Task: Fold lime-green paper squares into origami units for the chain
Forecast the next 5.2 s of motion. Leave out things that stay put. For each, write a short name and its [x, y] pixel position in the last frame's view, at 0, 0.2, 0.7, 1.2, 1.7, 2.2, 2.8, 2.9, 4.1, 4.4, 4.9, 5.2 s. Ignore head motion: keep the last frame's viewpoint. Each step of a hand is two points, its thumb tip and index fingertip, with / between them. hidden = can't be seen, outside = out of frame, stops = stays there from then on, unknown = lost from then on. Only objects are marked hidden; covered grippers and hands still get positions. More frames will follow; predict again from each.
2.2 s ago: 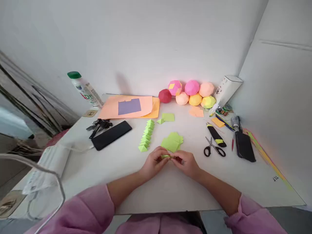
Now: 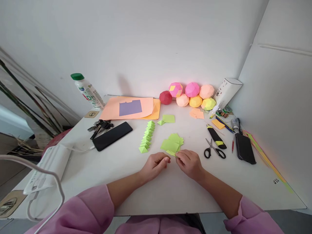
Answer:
lime-green folded origami unit: [170, 153] [169, 155] [168, 156] [169, 156] [168, 157] [167, 156] [169, 157] [169, 158] [170, 160] [170, 158] [172, 157] [173, 159]
left hand: [168, 157]/[168, 164] [168, 155]/[168, 164] [167, 153]/[166, 163] [167, 153]/[166, 163] [169, 156]/[164, 166] [170, 157]/[164, 166] [171, 157]/[171, 166] [171, 157]/[171, 166] [170, 161]/[173, 169] [171, 161]/[172, 165] [173, 161]/[167, 163] [173, 162]/[168, 165]
right hand: [179, 156]/[176, 159] [176, 160]/[172, 162] [172, 164]/[171, 158] [173, 163]/[172, 158] [175, 162]/[169, 161] [172, 165]/[167, 166] [173, 161]/[170, 163] [173, 161]/[170, 162] [172, 159]/[170, 159] [173, 157]/[174, 161] [172, 161]/[174, 162] [173, 163]/[176, 164]

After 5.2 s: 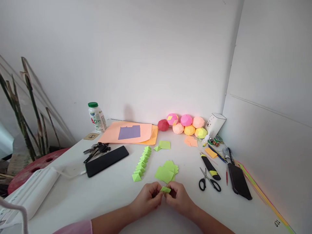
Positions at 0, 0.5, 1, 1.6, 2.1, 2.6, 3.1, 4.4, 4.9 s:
lime-green folded origami unit: [166, 190] [165, 190] [166, 194] [165, 187] [165, 186] [164, 183] [163, 186] [164, 187] [165, 188]
left hand: [166, 193]/[160, 198] [165, 190]/[161, 196] [166, 195]/[161, 198] [165, 189]/[160, 194] [164, 188]/[159, 193] [161, 180]/[161, 189] [162, 183]/[165, 182] [164, 191]/[167, 182] [165, 191]/[168, 181]
right hand: [166, 195]/[169, 196] [166, 191]/[166, 197] [167, 201]/[168, 202] [163, 194]/[168, 196] [165, 191]/[167, 195] [167, 187]/[168, 190] [167, 190]/[163, 191] [164, 193]/[167, 196] [167, 196]/[168, 200]

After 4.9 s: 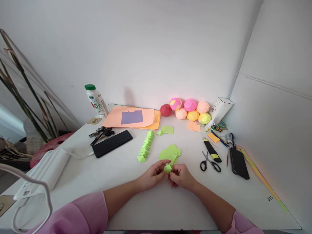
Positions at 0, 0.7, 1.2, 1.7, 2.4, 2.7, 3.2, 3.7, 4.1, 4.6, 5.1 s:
lime-green folded origami unit: [168, 168] [168, 166] [167, 168] [169, 165] [169, 165] [170, 168] [169, 172] [166, 168] [168, 166] [167, 164] [161, 134]
left hand: [168, 171]/[171, 163] [167, 165]/[165, 170] [166, 163]/[163, 169] [168, 168]/[170, 164] [168, 168]/[170, 165] [168, 174]/[171, 166] [166, 177]/[170, 168] [163, 167]/[168, 162] [165, 163]/[166, 164] [163, 160]/[162, 163] [168, 177]/[157, 178]
right hand: [170, 175]/[171, 178] [170, 169]/[171, 165] [170, 174]/[165, 172] [170, 170]/[166, 171] [170, 168]/[175, 166] [168, 174]/[170, 163] [170, 178]/[169, 165] [171, 172]/[169, 169] [173, 165]/[171, 165] [173, 165]/[173, 167] [165, 136]/[164, 136]

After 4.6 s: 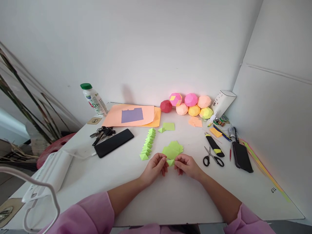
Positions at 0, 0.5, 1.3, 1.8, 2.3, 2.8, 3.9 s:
lime-green folded origami unit: [170, 162] [162, 131] stops
lime-green paper square: [171, 151] [171, 151] [171, 151] [171, 152] [169, 159] [167, 161] [170, 160]
left hand: [166, 157]/[165, 160] [171, 174]/[160, 175] [174, 171]/[162, 172] [175, 168]/[163, 169] [170, 157]/[169, 161] stops
right hand: [176, 162]/[176, 164] [166, 133]/[166, 133] [171, 138]/[169, 137] [173, 152]/[175, 148] [171, 161]/[176, 167] [173, 167]/[172, 167] [172, 159]/[175, 161]

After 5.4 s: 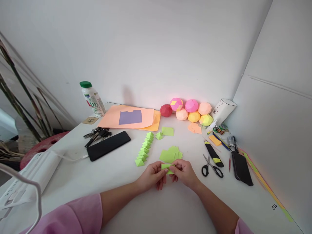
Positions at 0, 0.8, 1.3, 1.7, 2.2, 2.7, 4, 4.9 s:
left hand: [168, 168]/[166, 171] [168, 169]/[166, 173] [169, 170]/[167, 168] [168, 167]/[165, 166] [168, 168]/[166, 168] [164, 161]/[167, 169] [166, 164]/[167, 172] [164, 161]/[164, 170]
right hand: [170, 167]/[171, 169] [169, 169]/[170, 167] [169, 174]/[168, 164] [173, 167]/[172, 159] [173, 169]/[171, 162] [171, 167]/[170, 166] [175, 164]/[174, 157] [168, 177]/[165, 169]

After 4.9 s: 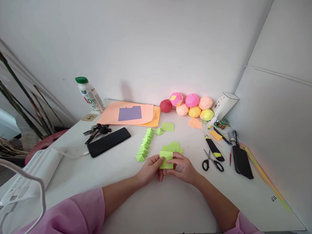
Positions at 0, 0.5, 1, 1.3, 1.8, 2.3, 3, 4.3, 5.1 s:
lime-green paper square: [166, 160] [167, 159] [168, 157] [168, 157] [168, 157] [167, 156] [168, 156] [172, 156] [170, 156]
left hand: [165, 156]/[165, 165] [168, 160]/[168, 167] [169, 162]/[167, 167] [169, 164]/[168, 167] [169, 164]/[168, 168] [168, 162]/[166, 166] [169, 162]/[165, 167] [167, 161]/[164, 164] [167, 160]/[165, 162]
right hand: [169, 172]/[166, 164] [170, 163]/[170, 165] [172, 163]/[172, 165] [173, 162]/[174, 164] [172, 162]/[173, 165] [171, 160]/[173, 153] [171, 161]/[174, 163] [174, 162]/[175, 164] [172, 159]/[172, 163]

